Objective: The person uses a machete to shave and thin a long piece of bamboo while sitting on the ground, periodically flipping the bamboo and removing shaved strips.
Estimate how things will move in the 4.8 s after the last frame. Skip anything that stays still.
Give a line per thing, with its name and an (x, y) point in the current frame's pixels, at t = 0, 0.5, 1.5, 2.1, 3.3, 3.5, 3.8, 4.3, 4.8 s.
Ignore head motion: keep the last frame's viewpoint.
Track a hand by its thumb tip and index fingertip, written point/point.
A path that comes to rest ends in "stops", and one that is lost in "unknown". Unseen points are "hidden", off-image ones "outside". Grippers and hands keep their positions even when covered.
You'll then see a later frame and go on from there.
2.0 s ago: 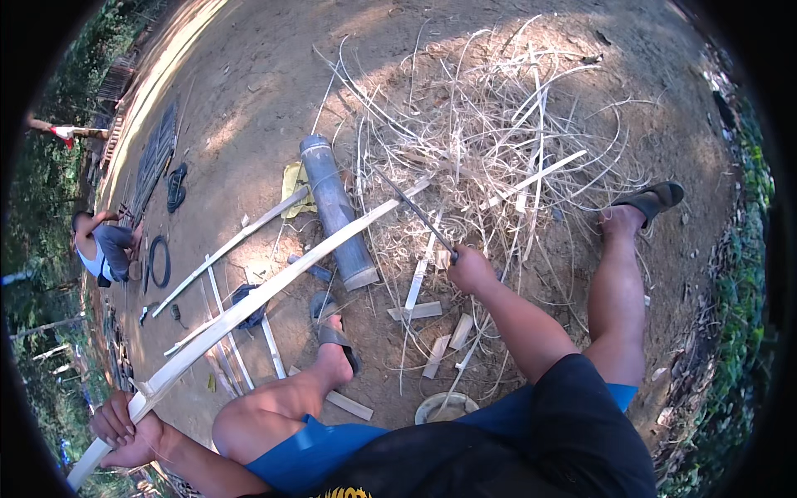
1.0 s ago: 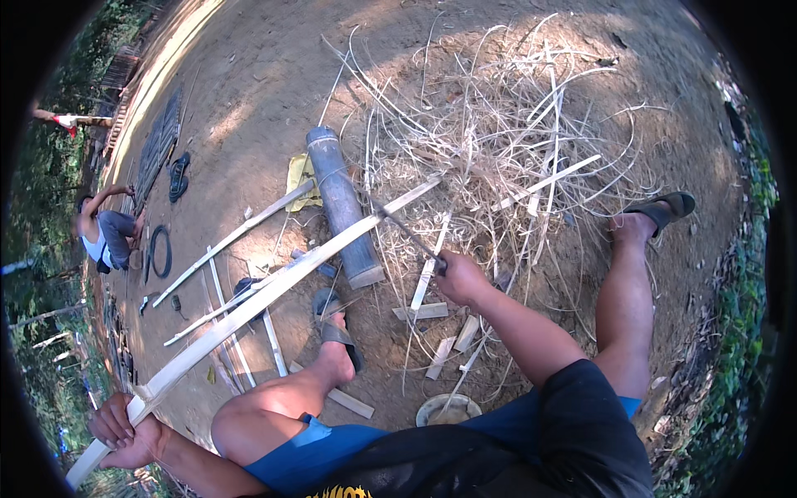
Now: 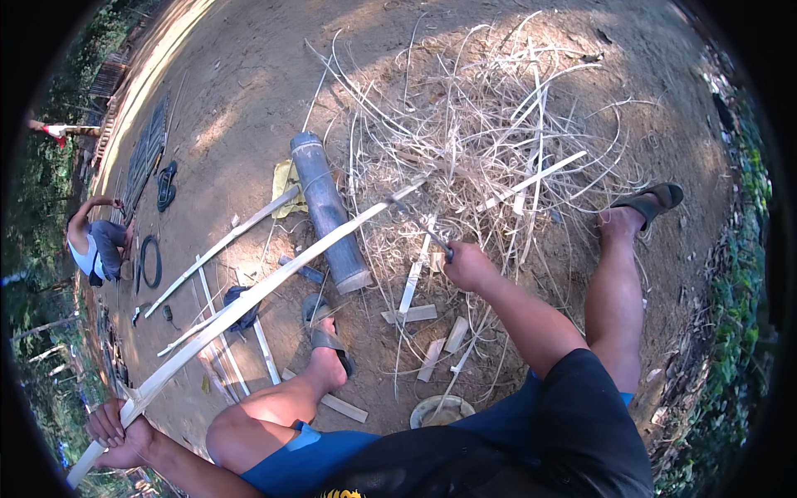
long split bamboo strip: (227, 319) (225, 318) (227, 316) (201, 340) (118, 443) (124, 438) (136, 453) (161, 459) (177, 412)
machete: (423, 228) (442, 219) (425, 228) (449, 214) (421, 308) (427, 313) (342, 327) (334, 303) (340, 260)
left hand: (97, 467)/(106, 444) (96, 459)/(106, 436) (99, 454)/(110, 432) (103, 452)/(111, 426) (115, 454)/(109, 435) (116, 458)/(107, 423) (120, 477)/(115, 448) (131, 495)/(129, 470) (119, 492)/(124, 477)
right hand: (450, 265)/(451, 256) (466, 256)/(465, 247) (463, 261)/(462, 253) (469, 263)/(476, 268) (452, 387)/(462, 377) (449, 390)/(461, 375) (391, 403)/(406, 384) (376, 351)/(383, 340) (380, 305)/(383, 292)

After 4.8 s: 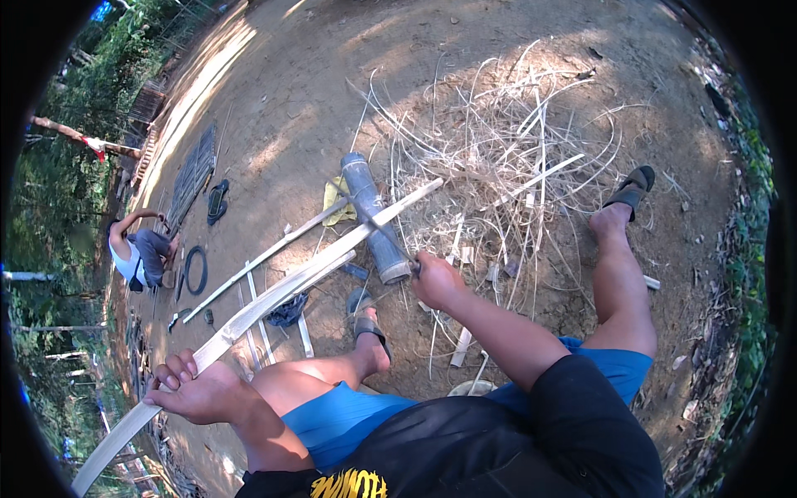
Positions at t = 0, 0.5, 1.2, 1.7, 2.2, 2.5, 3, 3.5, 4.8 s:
long split bamboo strip: (239, 324) (247, 308) (261, 293) (273, 282) (272, 282) (273, 279) (273, 278) (269, 282) (209, 341)
machete: (387, 238) (397, 218) (385, 221) (387, 210) (369, 226) (405, 213) (420, 212) (460, 200) (447, 229)
left hand: (141, 393)/(156, 380) (141, 374)/(155, 365) (138, 375)/(155, 365) (136, 373)/(150, 366) (134, 379)/(148, 369) (129, 370)/(145, 365) (121, 367)/(140, 355) (121, 352)/(141, 353) (155, 404)/(163, 368)
right hand: (419, 274)/(421, 266) (431, 260)/(430, 252) (430, 257)/(430, 252) (428, 252)/(428, 246) (418, 262)/(419, 255) (435, 247)/(436, 240) (453, 245)/(450, 239) (480, 230)/(480, 226) (439, 287)/(442, 285)

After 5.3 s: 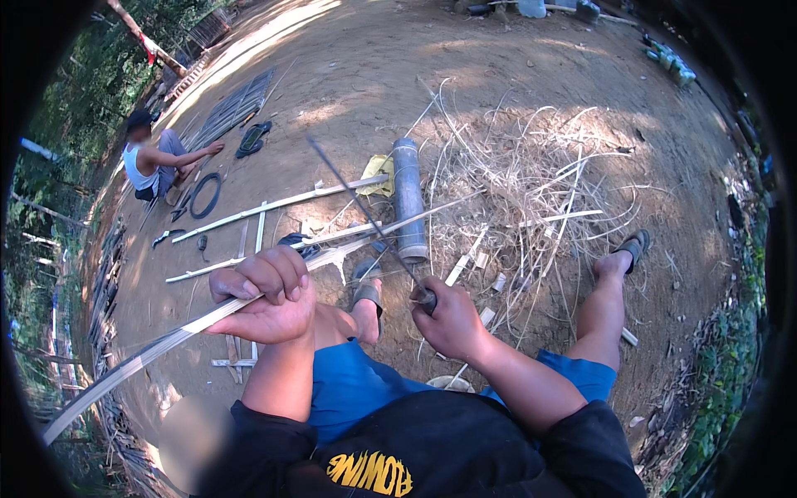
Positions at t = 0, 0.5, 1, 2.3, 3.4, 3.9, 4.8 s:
long split bamboo strip: (274, 284) (290, 301) (276, 282) (280, 253) (303, 218) (297, 220) (296, 218)
machete: (377, 230) (391, 229) (370, 244) (429, 225) (449, 217) (468, 208) (495, 207)
left hand: (201, 335)/(251, 290) (218, 356)/(270, 314) (205, 329)/(253, 289) (183, 306)/(234, 271) (138, 247)/(186, 224) (127, 238)/(166, 224) (140, 236)/(174, 216)
right hand: (419, 306)/(422, 294) (426, 307)/(429, 298) (424, 320)/(425, 310) (461, 280)/(463, 273) (470, 247)/(468, 242) (489, 237)/(487, 234) (505, 240)/(507, 241)

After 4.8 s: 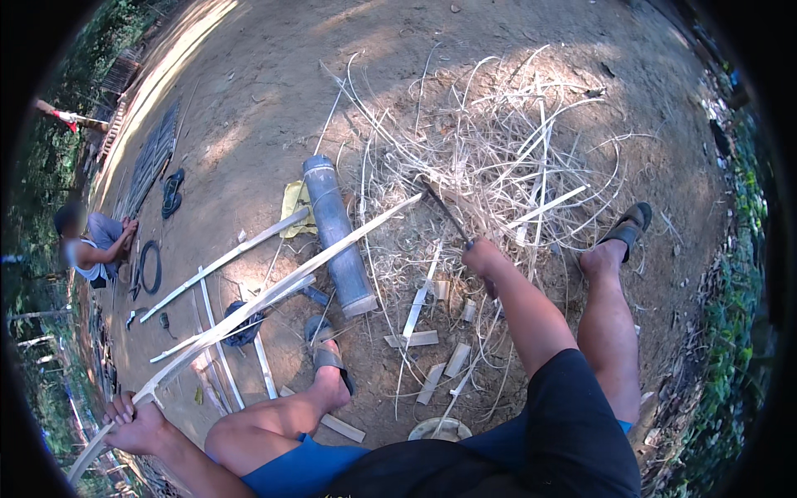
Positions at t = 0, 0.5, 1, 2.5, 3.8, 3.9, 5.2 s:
long split bamboo strip: (212, 336) (192, 393) (200, 430) (222, 341) (228, 333) (225, 334) (211, 347)
machete: (448, 215) (219, 359) (264, 343) (382, 241) (450, 220) stops
left hand: (99, 438)/(108, 413) (119, 487)/(125, 462) outside/(147, 494) (98, 470)/(105, 446) (99, 450)/(108, 426) (100, 449)/(108, 424) (107, 448)/(114, 429)
right hand: (468, 257)/(471, 254) (318, 392)/(318, 378) (366, 387)/(361, 368) (428, 277)/(425, 271) (468, 259)/(469, 251) (470, 258)/(472, 252) (466, 263)/(473, 264)

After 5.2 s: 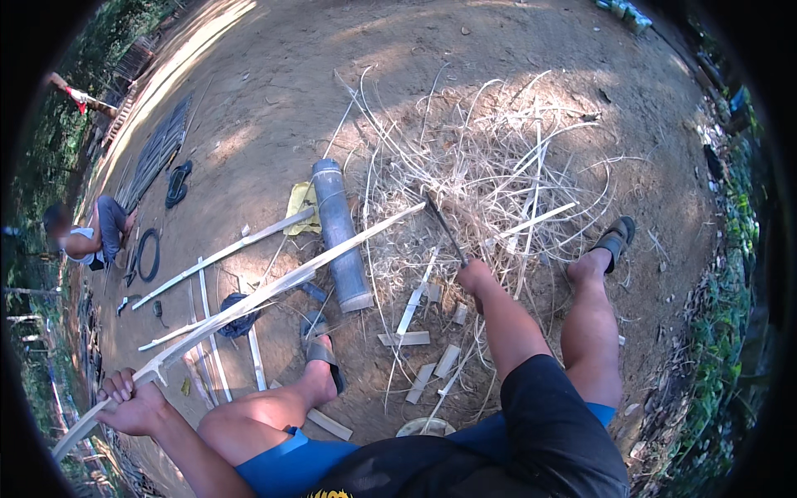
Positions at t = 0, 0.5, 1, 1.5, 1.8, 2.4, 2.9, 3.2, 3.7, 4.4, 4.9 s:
long split bamboo strip: (212, 326) (165, 347) (185, 353) (176, 434) (172, 450) (197, 441) (221, 374) (221, 455) (168, 476) (169, 448) (190, 388)
machete: (446, 229) (458, 253) (526, 209) (411, 233) (364, 182) (325, 238) (598, 190) (561, 192) (543, 222) (571, 165) (702, 355)
left hand: (93, 416)/(104, 396) (85, 465)/(88, 454) (108, 470)/(111, 462) (120, 476)/(121, 467) (125, 481)/(126, 474) (125, 475)/(129, 469) (125, 478)/(130, 474) (125, 480)/(131, 477) (131, 497)/(133, 489) (136, 479)/(138, 471) (105, 357)/(119, 344)
right hand: (457, 269)/(464, 271) (440, 292)/(444, 297) (444, 253)/(450, 244) (385, 346)/(394, 338) (344, 336)/(371, 321) (367, 367)/(382, 357) (542, 271)/(544, 259) (511, 266)/(516, 264) (527, 278)/(529, 278) (558, 294)/(555, 285) (654, 385)/(657, 377)

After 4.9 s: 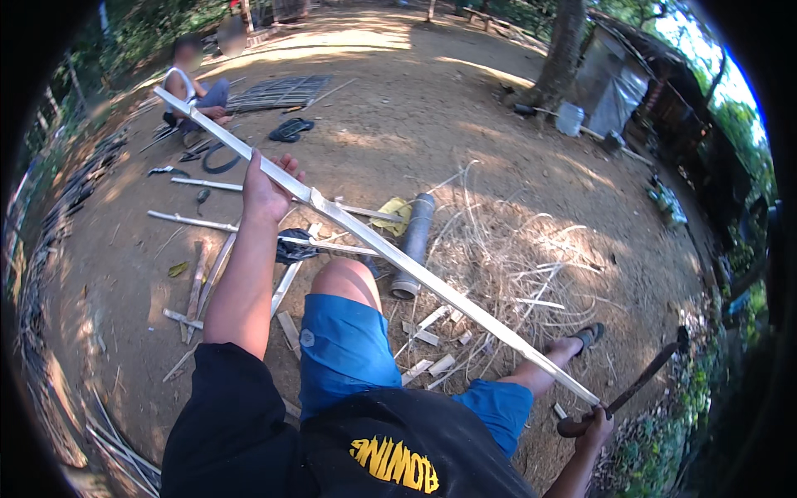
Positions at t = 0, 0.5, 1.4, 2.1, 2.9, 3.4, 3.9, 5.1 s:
long split bamboo strip: (349, 222) (502, 225) (560, 304) (626, 95) (325, 68) (315, 207) (303, 223) (399, 279)
machete: (635, 386) (620, 488) (692, 454) (613, 346) (504, 321) (491, 328) (476, 302) (405, 267)
left hand: (254, 154)/(275, 161) (462, 155)/(459, 169) (602, 411)/(610, 406) (615, 141)/(604, 145) (135, 11)/outside (227, 208)/(275, 167) (156, 256)/(192, 199) (186, 398)/(254, 345)
right hand: (598, 406)/(600, 402) (598, 493)/(598, 489) (632, 485)/(641, 475) (566, 379)/(570, 376) (472, 372)/(475, 363) (462, 380)/(466, 369) (452, 369)/(460, 364) (428, 337)/(434, 328)

